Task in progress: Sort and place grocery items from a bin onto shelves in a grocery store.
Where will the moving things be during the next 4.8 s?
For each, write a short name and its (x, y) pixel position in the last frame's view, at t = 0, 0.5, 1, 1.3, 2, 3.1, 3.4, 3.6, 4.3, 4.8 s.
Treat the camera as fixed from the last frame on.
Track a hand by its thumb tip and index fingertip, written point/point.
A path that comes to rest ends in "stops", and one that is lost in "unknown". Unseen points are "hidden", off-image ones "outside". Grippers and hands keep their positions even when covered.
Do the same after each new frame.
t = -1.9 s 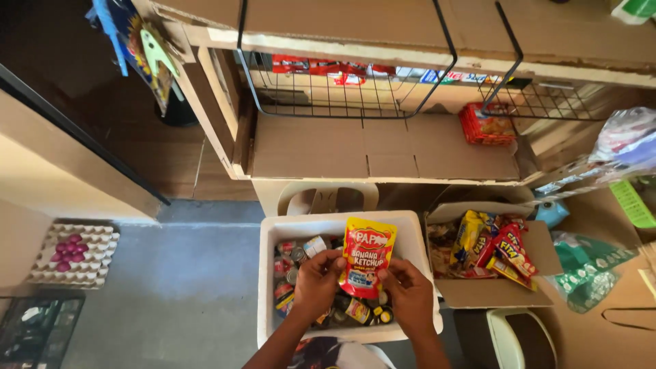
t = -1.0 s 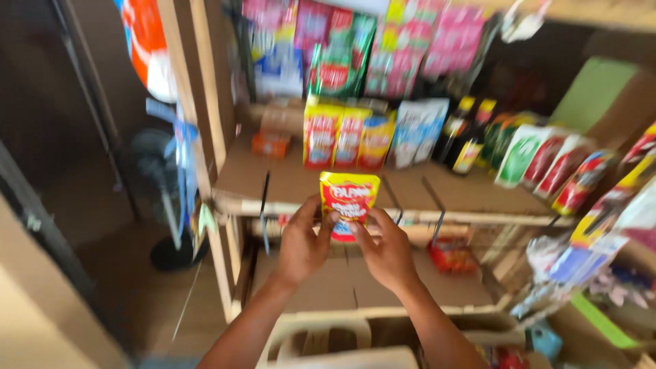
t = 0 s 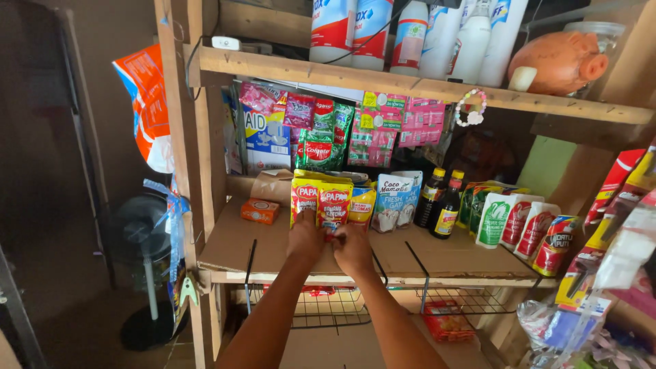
left hand: (328, 231)/(313, 217) (321, 220)/(282, 193) (317, 227)/(288, 203) (317, 226)/(285, 203) (331, 231)/(328, 227) outside outside outside outside outside
right hand: (336, 240)/(338, 234) (332, 238)/(334, 230) (331, 238)/(332, 232) (333, 239)/(334, 234) (338, 237)/(338, 232) outside outside outside outside outside

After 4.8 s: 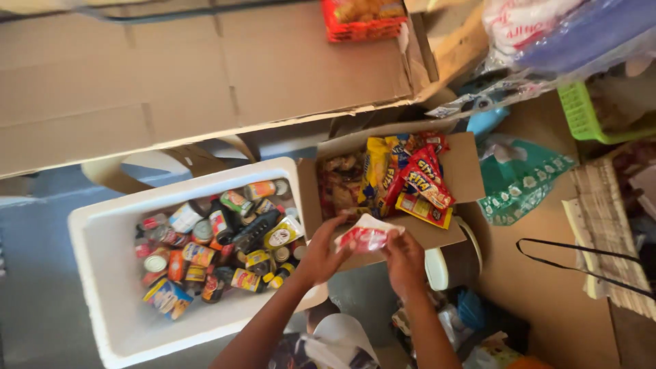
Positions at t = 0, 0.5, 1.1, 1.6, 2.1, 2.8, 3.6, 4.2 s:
red and white Silver Swan soy sauce pouch: (367, 236) (274, 311) (168, 327) (156, 318) (157, 309) (215, 301) (209, 315) (211, 318)
left hand: (353, 246)/(342, 218) (263, 342)/(272, 315) (173, 335)/(189, 313) (152, 348)/(159, 307) outside/(109, 331) (167, 338)/(189, 313) (170, 344)/(161, 315) (160, 366)/(166, 329)
right hand: (394, 235)/(385, 234) (308, 283)/(300, 280) outside/(187, 315) (188, 349)/(186, 308) outside/(190, 307) (217, 329)/(215, 304) (207, 338)/(197, 318) (226, 330)/(210, 311)

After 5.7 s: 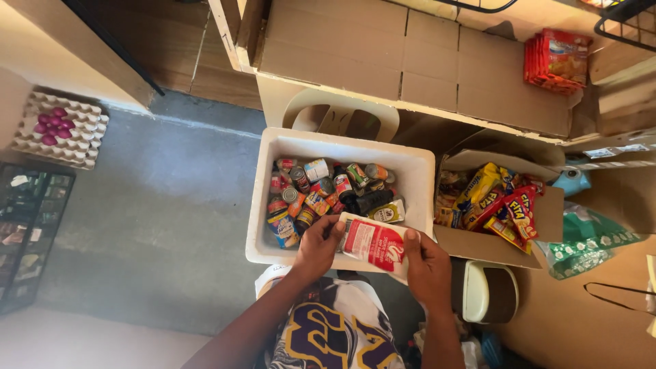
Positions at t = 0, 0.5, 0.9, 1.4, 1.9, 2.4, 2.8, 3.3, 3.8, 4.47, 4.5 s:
red and white Silver Swan soy sauce pouch: (375, 245) (379, 239) (358, 215) (351, 213) (365, 234) (352, 211) (358, 205) (358, 201) (354, 208) (335, 207) (335, 209)
left hand: (342, 224)/(345, 222) (364, 268)/(367, 222) (357, 240)/(363, 229) (354, 228)/(352, 213) (368, 264)/(363, 231) (365, 237)/(344, 202) (373, 237)/(354, 206) (370, 231)/(352, 204) (369, 242)/(350, 212) (343, 230)/(340, 210) (344, 230)/(341, 211)
right hand: (410, 232)/(400, 228) (413, 243)/(406, 227) (396, 244)/(398, 230) (366, 253)/(364, 252) (396, 215)/(390, 218) (373, 243)/(354, 243) (372, 246)/(357, 239) (372, 243)/(362, 237) (367, 250)/(360, 234) (361, 244)/(354, 246) (360, 244)/(356, 244)

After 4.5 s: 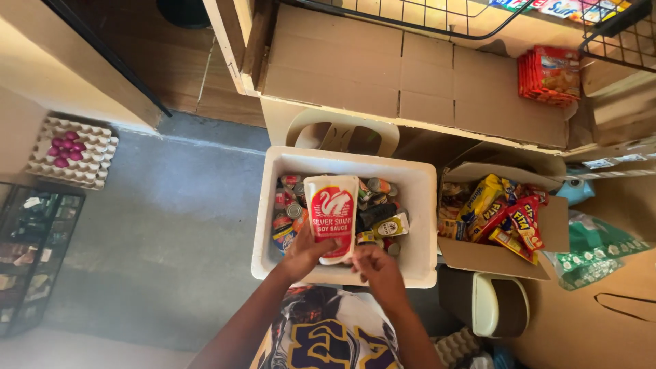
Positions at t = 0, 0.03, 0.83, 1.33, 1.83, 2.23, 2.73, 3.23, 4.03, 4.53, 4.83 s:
red and white Silver Swan soy sauce pouch: (332, 217) (333, 219) (386, 225) (433, 222) (474, 219) (603, 201) outside outside outside outside outside
left hand: (340, 240)/(338, 221) (341, 239)/(339, 222) (367, 214)/(373, 218) (413, 210)/(417, 223) (450, 215)/(447, 211) (589, 230)/(591, 179) outside outside outside outside outside
right hand: (359, 254)/(353, 256) (359, 254)/(355, 255) (428, 213)/(416, 212) (454, 230)/(446, 221) (483, 246)/(488, 226) (580, 225)/(580, 203) outside outside outside outside outside

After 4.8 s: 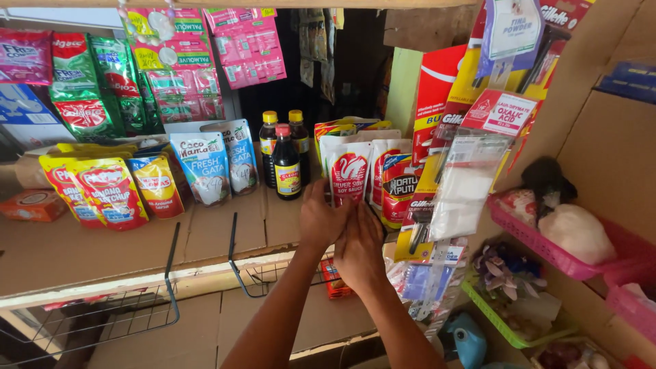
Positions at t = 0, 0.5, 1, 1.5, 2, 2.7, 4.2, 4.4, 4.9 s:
red and white Silver Swan soy sauce pouch: (348, 175) (346, 175) (335, 185) hidden hidden hidden hidden hidden hidden
left hand: (347, 197)/(327, 181) (345, 196)/(324, 176) (326, 191)/(315, 189) (360, 328)/(357, 333) outside outside outside outside outside
right hand: (343, 231)/(352, 204) (346, 228)/(353, 201) (342, 252)/(341, 228) (378, 355)/(370, 353) outside outside outside outside outside

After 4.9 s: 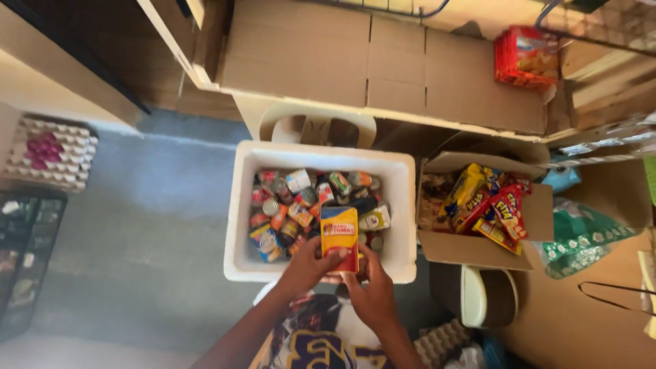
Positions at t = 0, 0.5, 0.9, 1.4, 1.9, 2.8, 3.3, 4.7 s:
yellow, red and blue Mang Tomas sauce pouch: (339, 239) (341, 237) (347, 230) (350, 241) (346, 252) (348, 249) (342, 258) (330, 263)
left hand: (342, 251)/(344, 245) (348, 274)/(340, 240) (332, 260)/(324, 221) (325, 267)/(330, 231) (322, 244)/(322, 242) (319, 238)/(323, 241) (348, 282)/(336, 241) (319, 238)/(326, 245)
right hand: (346, 273)/(356, 244) (346, 272)/(354, 245) (345, 269)/(352, 242) (369, 257)/(373, 235) (343, 265)/(351, 247) (381, 240)/(365, 239) (353, 254)/(350, 245) (365, 246)/(360, 232)

